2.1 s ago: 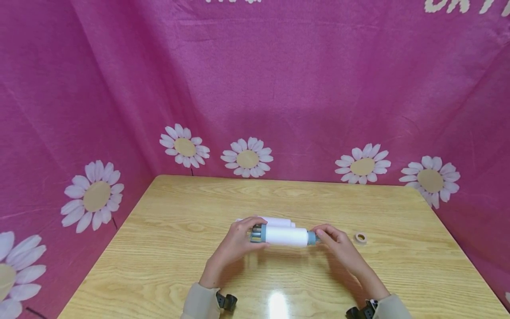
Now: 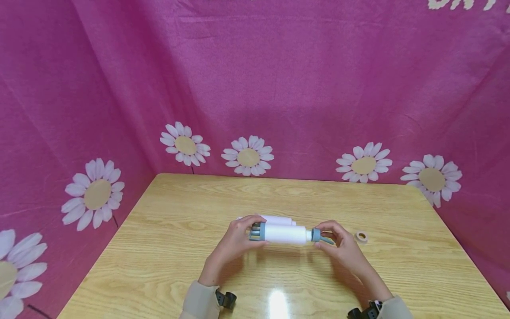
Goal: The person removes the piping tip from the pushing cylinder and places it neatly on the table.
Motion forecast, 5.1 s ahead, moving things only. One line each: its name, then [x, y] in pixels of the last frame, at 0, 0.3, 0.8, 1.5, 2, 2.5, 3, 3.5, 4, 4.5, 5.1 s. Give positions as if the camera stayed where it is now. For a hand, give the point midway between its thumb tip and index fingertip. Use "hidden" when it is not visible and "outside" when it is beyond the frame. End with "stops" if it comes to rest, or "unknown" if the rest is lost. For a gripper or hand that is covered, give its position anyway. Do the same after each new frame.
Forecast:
white piping cylinder with blue collar: [276, 233] [278, 236] [275, 242] [273, 246] [271, 248] [276, 255] stops
blue screw ring: [316, 235] [320, 233] [319, 233] [318, 234] [317, 235] [317, 235] [313, 236] [304, 238] [297, 240] stops
blue piping tip: [327, 239] [330, 239] [330, 239] [328, 240] [327, 240] [326, 241] [323, 241] [313, 242] [306, 244] stops
left hand: [270, 229] [270, 232] [266, 238] [264, 242] [263, 244] [264, 241] [273, 233] [286, 234] [295, 236] stops
right hand: [316, 233] [319, 230] [320, 230] [319, 231] [318, 231] [317, 231] [314, 232] [304, 234] [298, 236] [301, 233] [311, 241]

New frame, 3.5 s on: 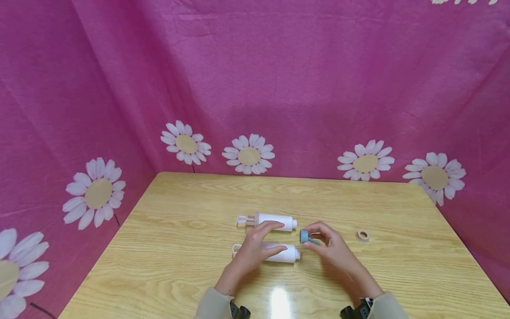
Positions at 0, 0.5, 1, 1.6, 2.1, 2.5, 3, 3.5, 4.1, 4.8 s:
blue piping tip: [314, 241] [307, 243] [307, 243] [306, 243] [305, 242] [303, 242] [293, 242] [291, 242] [292, 241] [286, 238]
left hand: [287, 233] [295, 235] [297, 235] [297, 235] [296, 236] [297, 237] [297, 238] [296, 238] [293, 238] [286, 236]
right hand: [305, 233] [298, 235] [302, 232] [312, 240] [311, 241] [309, 238] [307, 237] [298, 236] [301, 235] [308, 235]

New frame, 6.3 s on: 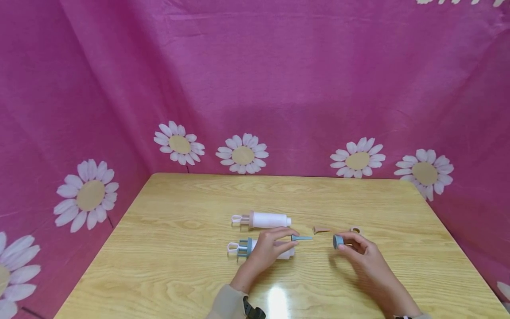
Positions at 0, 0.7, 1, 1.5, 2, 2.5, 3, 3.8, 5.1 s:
blue screw ring: [338, 242] [353, 245] [359, 246] [367, 247] [368, 250] [369, 256] stops
blue piping tip: [300, 238] [315, 240] [318, 241] [322, 243] [322, 243] [322, 245] [322, 246] [329, 252] [326, 256]
left hand: [300, 235] [313, 238] [317, 239] [321, 240] [321, 241] [321, 242] [321, 243] [328, 251] [322, 255]
right hand: [337, 237] [350, 238] [356, 239] [364, 242] [364, 243] [363, 248] [363, 252] stops

